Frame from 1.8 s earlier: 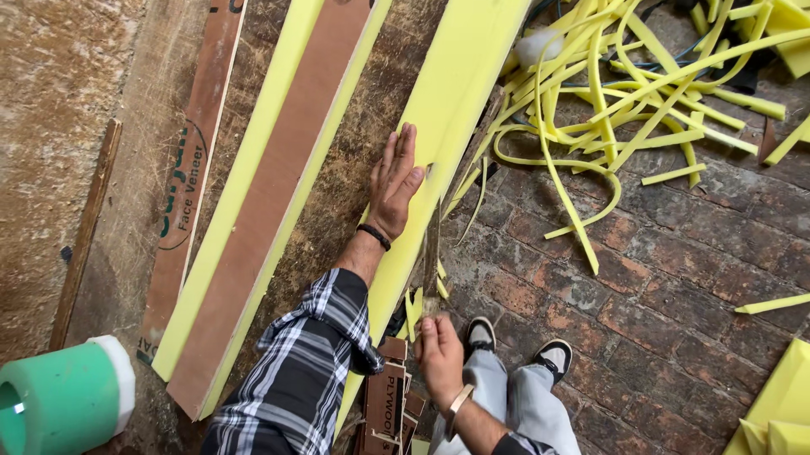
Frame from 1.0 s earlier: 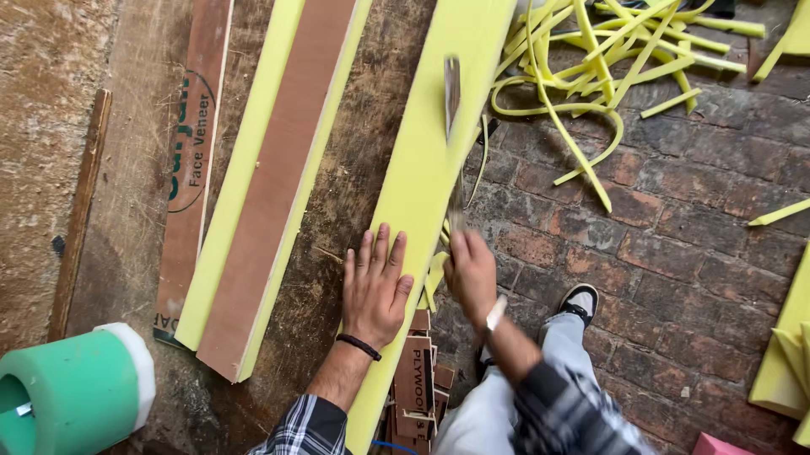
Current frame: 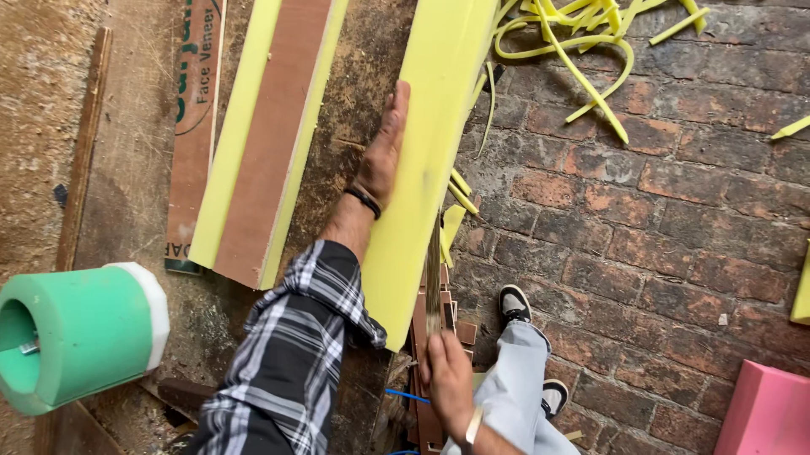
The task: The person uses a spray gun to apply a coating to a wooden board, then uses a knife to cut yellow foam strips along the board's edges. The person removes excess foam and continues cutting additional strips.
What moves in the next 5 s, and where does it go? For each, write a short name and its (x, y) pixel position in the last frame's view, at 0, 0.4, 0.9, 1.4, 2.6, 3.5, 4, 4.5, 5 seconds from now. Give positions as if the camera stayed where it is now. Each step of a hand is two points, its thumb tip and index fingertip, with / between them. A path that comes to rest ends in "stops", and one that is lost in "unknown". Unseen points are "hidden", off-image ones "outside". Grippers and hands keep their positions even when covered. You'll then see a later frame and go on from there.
long steel cutting blade: (433, 272) (422, 333) (405, 288) (496, 204) outside outside outside outside outside
long beveled yellow foam plank: (437, 107) (432, 139) (431, 132) (448, 74) (385, 41) outside outside (445, 91) (465, 89)
long thin yellow foam offcut: hidden hidden hidden (481, 85) outside outside stops
left hand: (395, 110)/(400, 81) (398, 96)/(411, 62) (407, 88)/(426, 64) (430, 124)/(413, 72) (419, 92)/(375, 89) (426, 31)/(387, 39) outside (445, 100)/(441, 106) (456, 111)/(457, 117)
right hand: (435, 320)/(427, 336) (419, 375)/(414, 384) (402, 391)/(396, 405) (496, 300)/(490, 312) outside outside outside outside outside

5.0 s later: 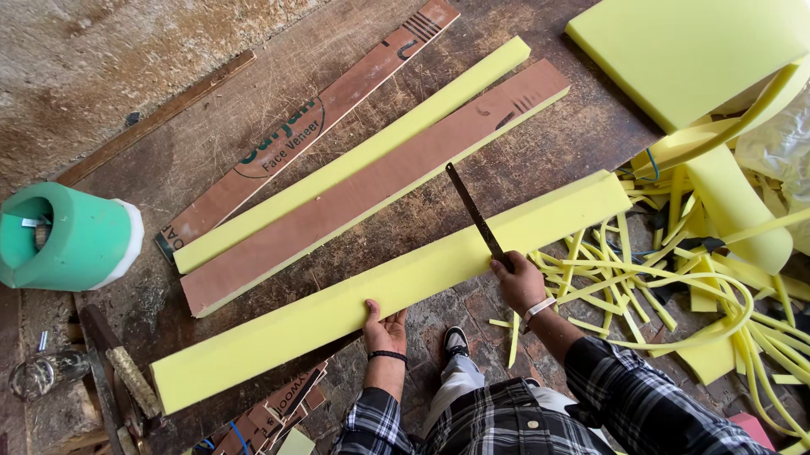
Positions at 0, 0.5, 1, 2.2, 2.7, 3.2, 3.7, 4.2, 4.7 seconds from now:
long steel cutting blade: (477, 216) (452, 218) (596, 194) (585, 218) (581, 241) (611, 226) (614, 173) (620, 144) (567, 172)
long beveled yellow foam plank: (392, 286) (406, 285) (423, 263) (434, 233) (431, 244) (474, 212) (481, 208) (485, 193) (493, 192)
short yellow foam offcut: hidden hidden hidden (560, 189) (551, 221) (535, 234) (371, 326) stops
left hand: (366, 299)/(376, 292) (361, 314)/(388, 332) (566, 230)/(549, 193) (558, 247)/(545, 183) (555, 244)/(549, 178) (546, 224)/(568, 205) (535, 199)/(550, 171) (540, 177)/(553, 145) (554, 172)/(563, 140)
right hand: (491, 263)/(497, 261) (491, 262)/(488, 262) (628, 244)/(621, 253) (619, 251)/(610, 262) (619, 282)/(619, 295) (578, 278)/(570, 274) (570, 217)/(563, 214) (571, 191)/(561, 189) (519, 216)/(509, 217)

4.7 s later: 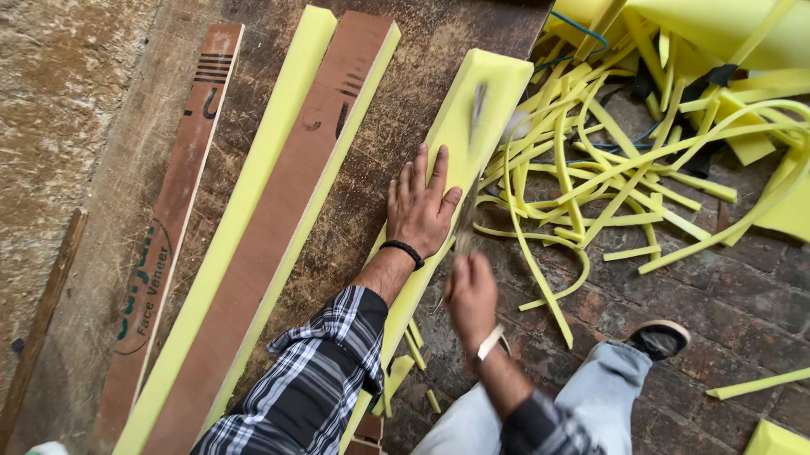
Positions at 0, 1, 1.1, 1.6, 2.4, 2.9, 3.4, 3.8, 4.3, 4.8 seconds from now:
long steel cutting blade: (471, 177) (407, 342) (404, 299) (390, 361) (368, 416) outside outside outside outside outside
long beveled yellow foam plank: (411, 259) (378, 331) (379, 334) (384, 359) (346, 426) outside outside outside outside (340, 407)
long thin yellow foam offcut: hidden hidden hidden hidden hidden hidden hidden hidden outside (346, 451)
left hand: (455, 191)/(439, 151) (384, 347)/(377, 307) (384, 354)/(379, 313) (386, 349)/(369, 299) outside/(328, 441) outside outside outside outside outside
right hand: (458, 261)/(451, 267) (400, 415)/(395, 413) (404, 389)/(400, 386) (379, 453)/(375, 454) outside outside outside outside outside outside

